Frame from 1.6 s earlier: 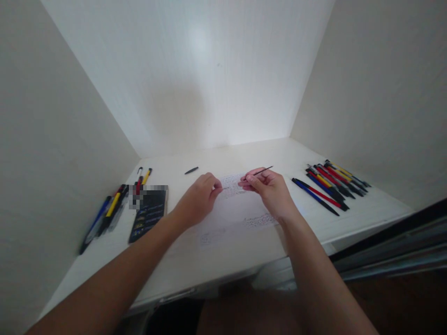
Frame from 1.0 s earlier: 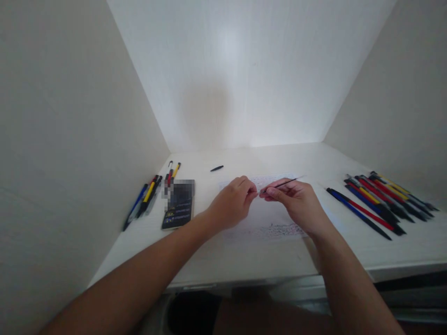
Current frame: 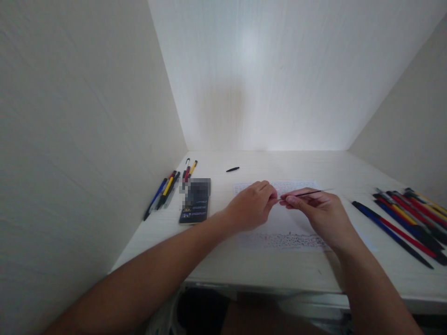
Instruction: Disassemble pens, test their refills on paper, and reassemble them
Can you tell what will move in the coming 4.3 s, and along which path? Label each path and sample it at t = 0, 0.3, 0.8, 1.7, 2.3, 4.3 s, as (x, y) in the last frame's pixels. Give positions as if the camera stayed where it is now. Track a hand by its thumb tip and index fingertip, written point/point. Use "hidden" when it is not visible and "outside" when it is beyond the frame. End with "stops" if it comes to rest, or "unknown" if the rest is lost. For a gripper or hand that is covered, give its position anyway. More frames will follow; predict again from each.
thin pen refill: (306, 194) (302, 197) (296, 193) (288, 195) (274, 188) (279, 173)
left hand: (275, 199)/(275, 203) (278, 200)/(277, 203) (275, 198)/(274, 201) (279, 200)/(279, 199) (264, 192)/(265, 196) (265, 177)/(269, 176)
right hand: (287, 198)/(285, 198) (284, 202)/(282, 200) (304, 187)/(300, 189) (300, 190)/(294, 189) (331, 210)/(323, 202) unknown

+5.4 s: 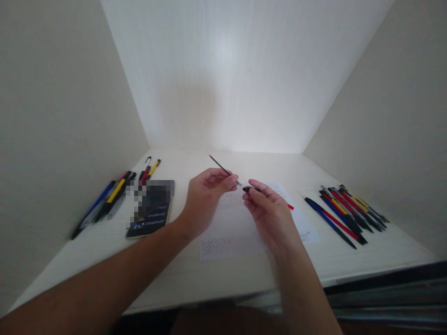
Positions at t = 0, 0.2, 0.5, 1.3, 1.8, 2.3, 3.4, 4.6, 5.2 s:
thin pen refill: (223, 168) (223, 171) (222, 172) (233, 186) (240, 195) hidden (239, 185) (241, 189) (238, 189)
black pen grip tip: (250, 190) (249, 189) (249, 189) (254, 187) (258, 184) (250, 188) (220, 175) (230, 184) (227, 180)
red pen barrel: (289, 206) (289, 206) (289, 206) (289, 206) hidden hidden (260, 196) (253, 200) (252, 199)
left hand: (238, 179)/(234, 179) (237, 181)/(236, 181) (238, 184)/(238, 184) (243, 193)/(254, 187) (246, 198)/(250, 188) (243, 198)/(248, 196) (238, 181)/(238, 180) (239, 187)/(239, 184) (237, 185)/(238, 182)
right hand: (251, 189)/(253, 181) (249, 188)/(253, 185) (249, 188)/(253, 187) (252, 188)/(256, 177) (253, 186)/(261, 172) (260, 191)/(265, 173) (258, 197)/(252, 196) (251, 199)/(246, 197) (250, 200)/(244, 198)

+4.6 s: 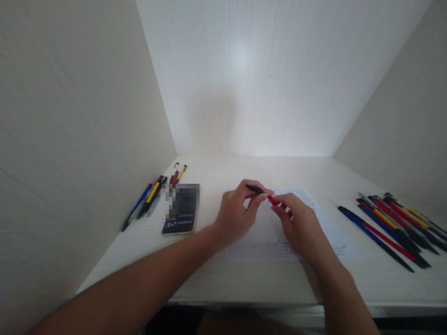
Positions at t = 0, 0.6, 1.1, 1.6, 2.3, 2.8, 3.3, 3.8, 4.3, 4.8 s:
black pen grip tip: (255, 189) (251, 185) (252, 185) (253, 184) (253, 184) (245, 179) (224, 170) (238, 176) (256, 184) (267, 189)
red pen barrel: (279, 206) (277, 205) (277, 206) (277, 206) (277, 206) (278, 203) (316, 197) (282, 205) (291, 201) (329, 201)
left hand: (266, 192)/(266, 189) (264, 191)/(264, 188) (264, 191)/(264, 188) (264, 191)/(264, 189) (264, 191)/(263, 189) (260, 185)/(259, 184) (234, 176)/(232, 173) (247, 171)/(239, 194) (271, 181)/(257, 195) (268, 194)/(264, 195)
right hand: (276, 205)/(271, 203) (276, 205)/(269, 203) (275, 207)/(269, 203) (274, 206)/(268, 203) (274, 207)/(267, 202) (277, 205)/(269, 200) (306, 197)/(298, 200) (280, 206)/(280, 213) (288, 202)/(288, 209) (301, 197)/(314, 209)

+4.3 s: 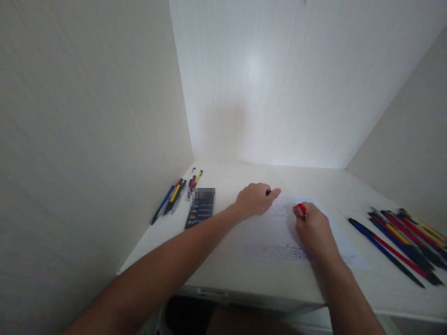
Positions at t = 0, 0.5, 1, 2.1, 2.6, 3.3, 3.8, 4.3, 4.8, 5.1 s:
black pen grip tip: (268, 192) (278, 197) (276, 199) (277, 200) (278, 201) (274, 199) (276, 202) (275, 198) (276, 200) (277, 201)
red pen barrel: (301, 209) (335, 211) (326, 209) (322, 210) (322, 210) (326, 211) (325, 211) (313, 210) (300, 212) (299, 212)
left hand: (282, 190)/(268, 201) (278, 201)/(274, 202) (284, 204)/(279, 207) (283, 204)/(279, 207) (284, 205)/(279, 209) (288, 207)/(287, 207) (290, 206)/(288, 206) (285, 199)/(284, 202) stops
right hand: (298, 210)/(298, 217) (311, 206)/(322, 218) (301, 207)/(318, 219) (293, 207)/(313, 219) (292, 206)/(313, 219) (294, 205)/(316, 220) (292, 205)/(314, 220) (295, 203)/(308, 221) (288, 207)/(290, 216) (288, 207)/(288, 215)

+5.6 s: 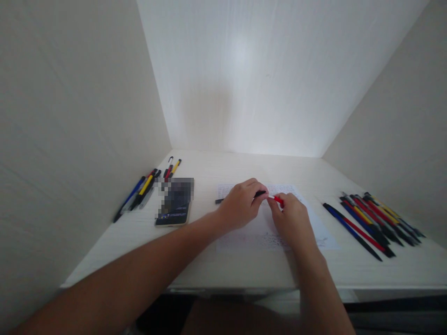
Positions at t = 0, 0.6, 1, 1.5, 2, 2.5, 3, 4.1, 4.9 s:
black pen grip tip: (260, 194) (260, 195) (260, 196) (261, 197) (250, 187) (237, 176) (243, 179) (262, 185) (256, 189)
red pen barrel: (279, 200) (274, 201) (274, 202) (275, 204) (276, 201) (266, 203) (260, 206) (284, 197) (271, 196)
left hand: (267, 194)/(268, 197) (266, 197)/(269, 198) (269, 197)/(271, 198) (271, 197)/(275, 196) (258, 171)/(267, 186) (240, 161)/(233, 179) (245, 166)/(244, 182) (261, 178)/(257, 183) (255, 180)/(250, 188)
right hand: (270, 198)/(270, 203) (265, 200)/(266, 203) (264, 200)/(265, 204) (265, 199)/(265, 206) (265, 196)/(265, 211) (258, 200)/(260, 215) (253, 204)/(255, 217) (282, 196)/(278, 194) (275, 199)/(269, 201)

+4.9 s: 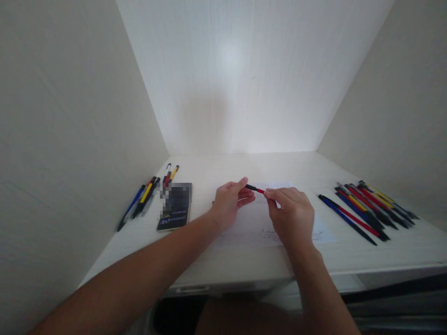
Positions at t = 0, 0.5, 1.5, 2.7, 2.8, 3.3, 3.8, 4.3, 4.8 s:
black pen grip tip: (250, 187) (252, 186) (257, 186) (257, 189) (257, 187) (256, 187) (256, 187) (268, 192) (261, 206)
red pen barrel: (265, 193) (274, 199) (272, 198) (265, 202) (265, 198) (264, 197) (264, 197) (304, 199) (296, 202)
left hand: (248, 179)/(244, 186) (250, 176)/(248, 183) (254, 179)/(259, 182) (255, 181)/(260, 183) (254, 180)/(258, 182) (253, 180)/(254, 182) (255, 179)/(254, 182) (260, 198)/(260, 194) (237, 231)/(247, 206)
right hand: (269, 194)/(264, 197) (267, 197)/(265, 194) (263, 193)/(264, 196) (262, 196)/(254, 206) (259, 197)/(255, 201) (261, 197)/(256, 201) (262, 195)/(258, 207) (281, 184)/(269, 190) (262, 199)/(259, 206)

